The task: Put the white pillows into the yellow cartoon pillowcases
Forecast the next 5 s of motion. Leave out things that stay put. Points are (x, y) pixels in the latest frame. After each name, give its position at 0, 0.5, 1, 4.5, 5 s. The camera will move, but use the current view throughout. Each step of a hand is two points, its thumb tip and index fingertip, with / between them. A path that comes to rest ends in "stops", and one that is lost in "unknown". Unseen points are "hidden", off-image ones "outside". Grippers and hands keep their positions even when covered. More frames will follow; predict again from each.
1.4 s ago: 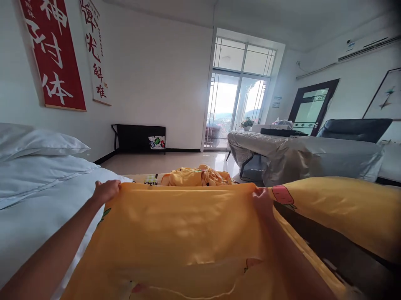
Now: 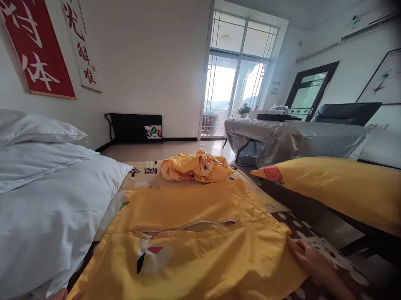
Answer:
yellow cartoon pillowcase: hidden (192, 248) (194, 251) (192, 258) (190, 254)

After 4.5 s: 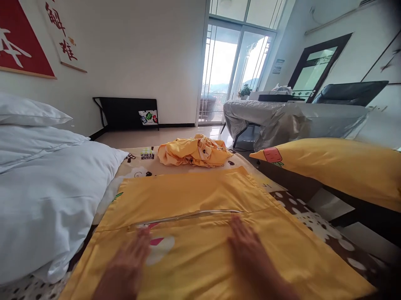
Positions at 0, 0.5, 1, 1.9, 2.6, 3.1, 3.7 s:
yellow cartoon pillowcase: (191, 235) (190, 232) (190, 232) (190, 212) (187, 218) (187, 214) (194, 218)
right hand: (232, 242)/(227, 226) (252, 264)/(248, 236) (266, 250)/(261, 228) (234, 175)/(233, 173) (212, 179)/(212, 180) (220, 180)/(220, 177) (224, 196)/(224, 187)

